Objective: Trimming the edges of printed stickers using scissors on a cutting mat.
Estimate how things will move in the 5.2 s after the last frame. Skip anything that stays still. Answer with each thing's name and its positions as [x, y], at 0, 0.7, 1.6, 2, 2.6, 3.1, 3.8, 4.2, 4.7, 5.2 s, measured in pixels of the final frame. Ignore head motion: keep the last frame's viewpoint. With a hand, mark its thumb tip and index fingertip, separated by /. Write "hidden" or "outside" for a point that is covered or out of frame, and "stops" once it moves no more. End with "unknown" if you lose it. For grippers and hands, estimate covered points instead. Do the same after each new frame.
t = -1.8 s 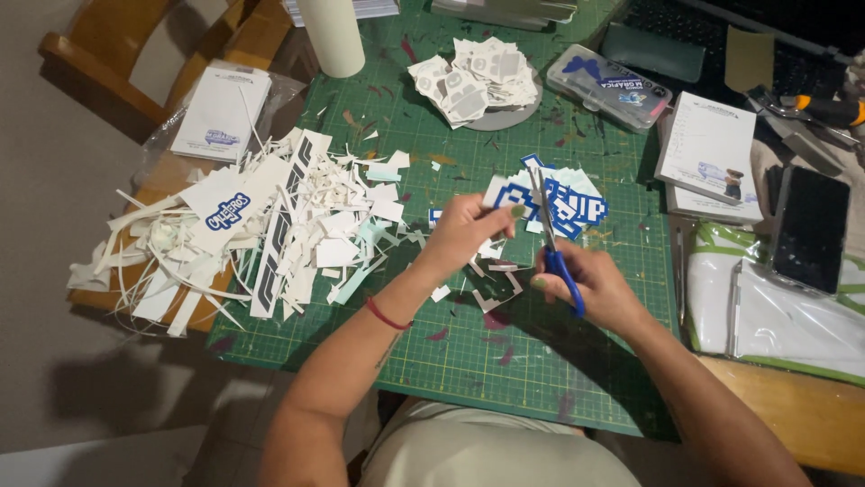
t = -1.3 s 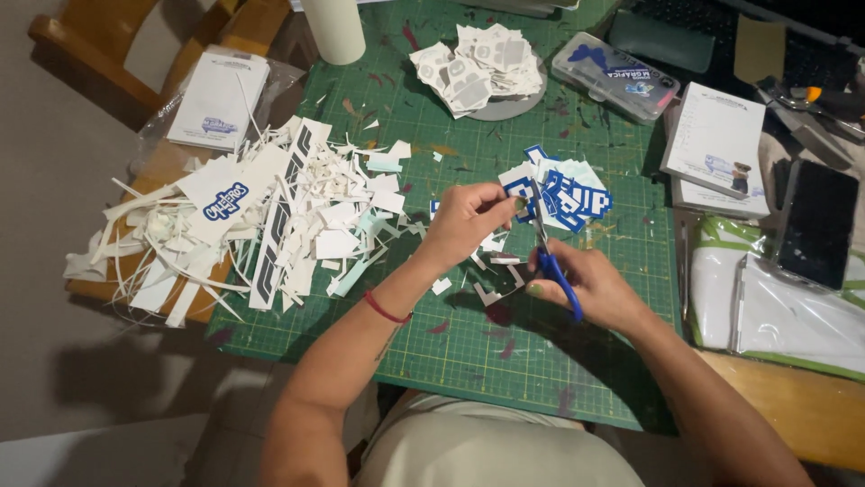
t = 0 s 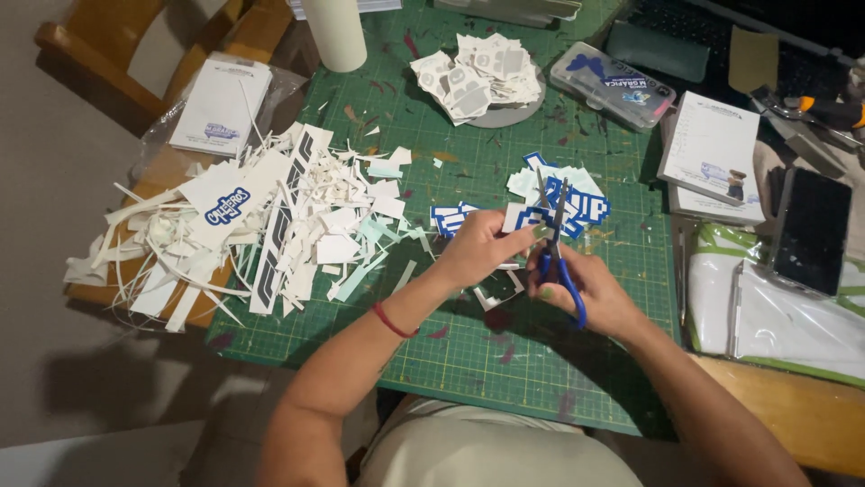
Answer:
blue-handled scissors: [554, 252] [554, 251] [545, 257] [545, 255] [558, 256] [561, 249] [539, 274] [537, 273] [537, 270] [534, 265]
blue and white pixel-shaped sticker: [532, 222] [532, 224] [523, 216] [523, 216] [543, 234] [543, 231] [504, 241] [504, 241] [500, 237] [499, 235]
left hand: [534, 239]/[522, 261] [541, 239]/[528, 268] [523, 217]/[507, 240] [524, 215]/[505, 242] [549, 243]/[532, 275] [537, 238]/[523, 261] [506, 249]/[491, 259] [506, 249]/[487, 257] [499, 248]/[481, 256] [500, 246]/[479, 252]
right hand: [527, 291]/[526, 273] [530, 291]/[529, 273] [524, 296]/[528, 278] [524, 296]/[529, 280] [525, 292]/[529, 283] [539, 282]/[541, 277] [520, 311]/[529, 293] [520, 312]/[530, 295] [524, 310]/[532, 297] [525, 307]/[535, 301]

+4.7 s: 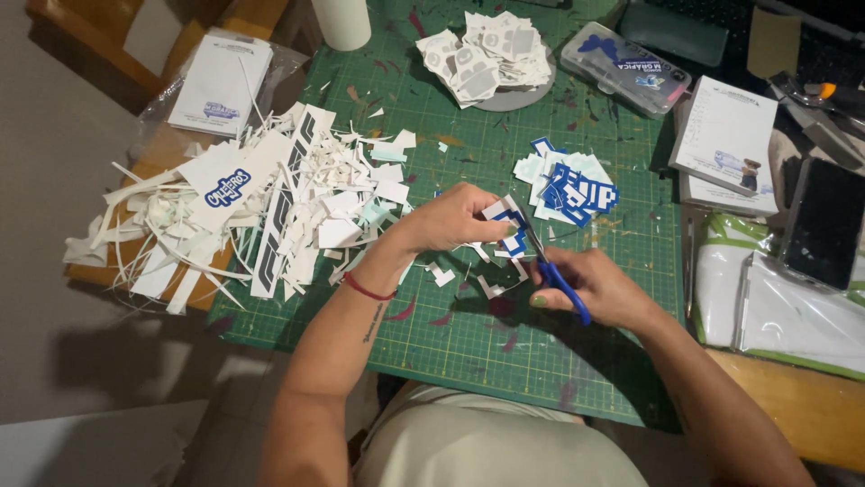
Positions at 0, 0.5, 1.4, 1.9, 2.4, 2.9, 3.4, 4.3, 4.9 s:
blue-handled scissors: [545, 260] [543, 255] [546, 248] [546, 249] [560, 242] [565, 245] [559, 238] [550, 248] [534, 273]
blue and white pixel-shaped sticker: [508, 226] [507, 224] [512, 202] [519, 210] [544, 226] [554, 229] [529, 208] [521, 211] [500, 212]
left hand: [508, 237]/[488, 245] [508, 235]/[487, 241] [512, 196]/[512, 202] [518, 204]/[513, 213] [537, 217]/[525, 237] [545, 224]/[533, 247] [526, 200]/[526, 212] [522, 199]/[522, 209] [499, 200]/[499, 211]
right hand: [530, 301]/[539, 287] [532, 298]/[542, 291] [533, 291]/[539, 277] [532, 291]/[538, 278] [534, 283]/[537, 271] [540, 280]/[539, 268] [543, 281]/[544, 268] [531, 289]/[537, 278] [529, 309]/[550, 318]

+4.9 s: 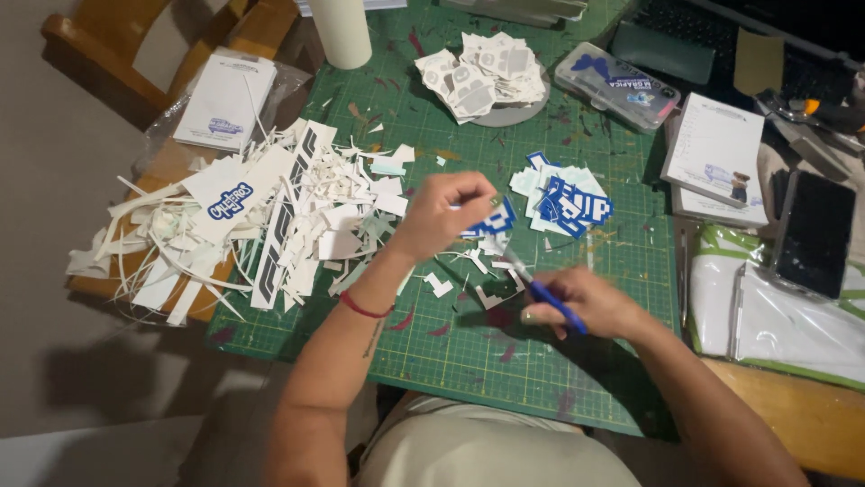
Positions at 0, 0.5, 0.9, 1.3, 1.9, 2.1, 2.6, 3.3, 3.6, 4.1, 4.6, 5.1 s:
blue-handled scissors: [528, 280] [529, 313] [524, 312] [521, 311] [522, 310] [522, 310] [535, 279] [546, 253] stops
blue and white pixel-shaped sticker: [493, 219] [580, 212] [563, 201] [563, 201] [563, 201] [563, 201] hidden hidden hidden hidden hidden hidden
blue and white letter sticker: hidden hidden hidden hidden hidden [457, 214] [482, 171] [514, 216] stops
left hand: [493, 209]/[493, 219] [579, 205]/[576, 204] [522, 186]/[512, 183] [452, 230]/[446, 222] [451, 224]/[452, 208] [448, 224]/[448, 214] [468, 189]/[473, 190] [509, 221]/[499, 224] [510, 224]/[497, 231] [513, 227]/[499, 235] [509, 226]/[499, 235] [508, 222]/[500, 232]
right hand: [524, 316]/[545, 324] [521, 347]/[541, 339] [519, 347]/[540, 339] [517, 344]/[536, 336] [518, 345]/[537, 338] [518, 347]/[538, 339] [528, 312]/[543, 312] [527, 288]/[533, 275] [527, 287]/[530, 272] [530, 290]/[525, 276] [530, 291]/[532, 280] [529, 288]/[533, 283]

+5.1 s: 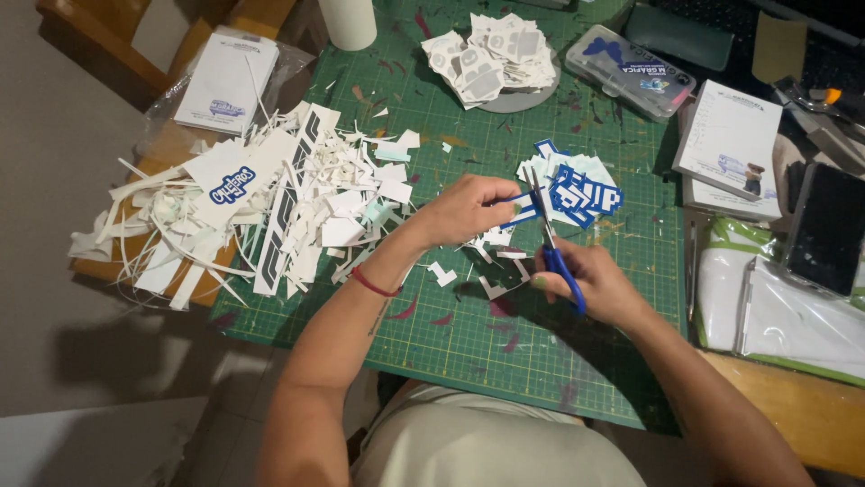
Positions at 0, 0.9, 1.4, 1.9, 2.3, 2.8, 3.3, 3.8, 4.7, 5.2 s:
blue-handled scissors: [551, 245] [552, 247] [556, 247] [562, 253] [558, 253] [556, 251] [558, 239] [587, 226] [562, 239] [563, 238]
blue and white letter sticker: [520, 208] [526, 230] [539, 234] [549, 239] [549, 238] [549, 236] [520, 201] [547, 198] [537, 192] [538, 194]
left hand: [515, 215]/[506, 225] [530, 215]/[523, 224] [535, 218]/[526, 237] [541, 228]/[526, 247] [542, 225]/[526, 245] [540, 223]/[525, 244] [512, 190]/[512, 203] [532, 198]/[539, 190] [530, 199]/[527, 221] [532, 200]/[527, 225]
right hand: [534, 283]/[539, 278] [533, 282]/[538, 271] [534, 280]/[540, 270] [538, 284]/[541, 272] [536, 286]/[539, 273] [534, 283]/[538, 276] [539, 276]/[537, 271] [557, 248]/[556, 235] [542, 277]/[543, 257] [544, 274]/[545, 257]

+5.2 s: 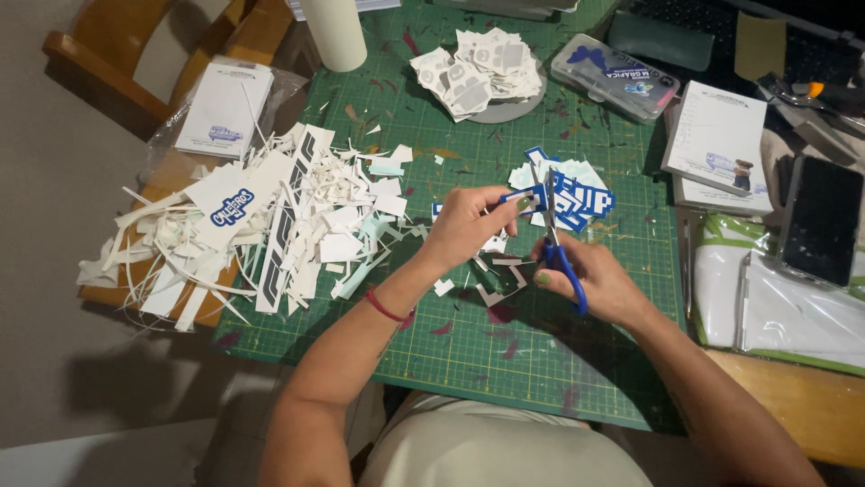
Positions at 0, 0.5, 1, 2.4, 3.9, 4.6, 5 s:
blue-handled scissors: [554, 242] [554, 241] [553, 239] [589, 230] [545, 259] [541, 252] [535, 257]
blue and white letter sticker: [524, 200] [525, 200] [524, 201] [524, 220] [498, 202] hidden hidden
left hand: [519, 207]/[516, 231] [521, 207]/[515, 233] [523, 203]/[517, 234] [516, 216]/[513, 226] [488, 204]/[488, 215] [488, 172]/[490, 175] [446, 236]/[442, 222]
right hand: [537, 278]/[538, 261] [536, 279]/[539, 268] [537, 276]/[542, 274] [551, 252]/[555, 232] [531, 283]/[533, 282] [528, 277]/[529, 278] [526, 289]/[526, 279]

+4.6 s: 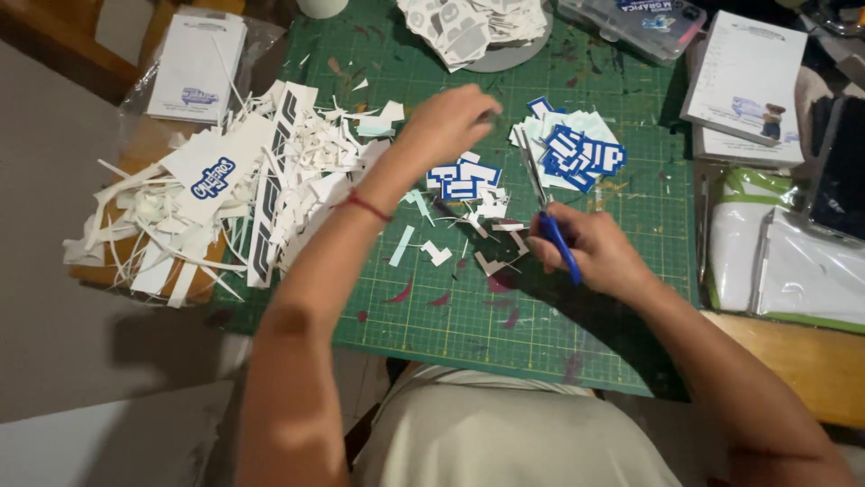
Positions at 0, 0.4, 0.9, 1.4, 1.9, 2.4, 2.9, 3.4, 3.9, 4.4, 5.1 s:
blue-handled scissors: [546, 214] [539, 219] [540, 219] [543, 214] [533, 230] [535, 230] [535, 228] [539, 225] [538, 223] [545, 217] [539, 232]
blue and white letter sticker: hidden hidden [463, 186] [470, 167] [494, 188] [496, 191] [496, 189] [507, 196] [506, 197] [507, 180] [483, 166]
left hand: [488, 126]/[491, 128] [444, 198]/[440, 183] [460, 202]/[459, 186] [465, 185]/[472, 180] [495, 198]/[494, 200] [502, 197]/[492, 205] [500, 193]/[491, 203] [510, 201]/[507, 209] [508, 203]/[512, 210] [503, 194]/[509, 196] [474, 162]/[472, 179]
right hand: [532, 243]/[533, 242] [529, 255]/[529, 244] [529, 254]/[531, 243] [530, 255]/[532, 238] [517, 272]/[524, 251] [518, 270]/[525, 254] [518, 270]/[527, 259] [520, 267]/[527, 250] [519, 263]/[526, 249] [525, 256]/[529, 243] [523, 274]/[531, 261]

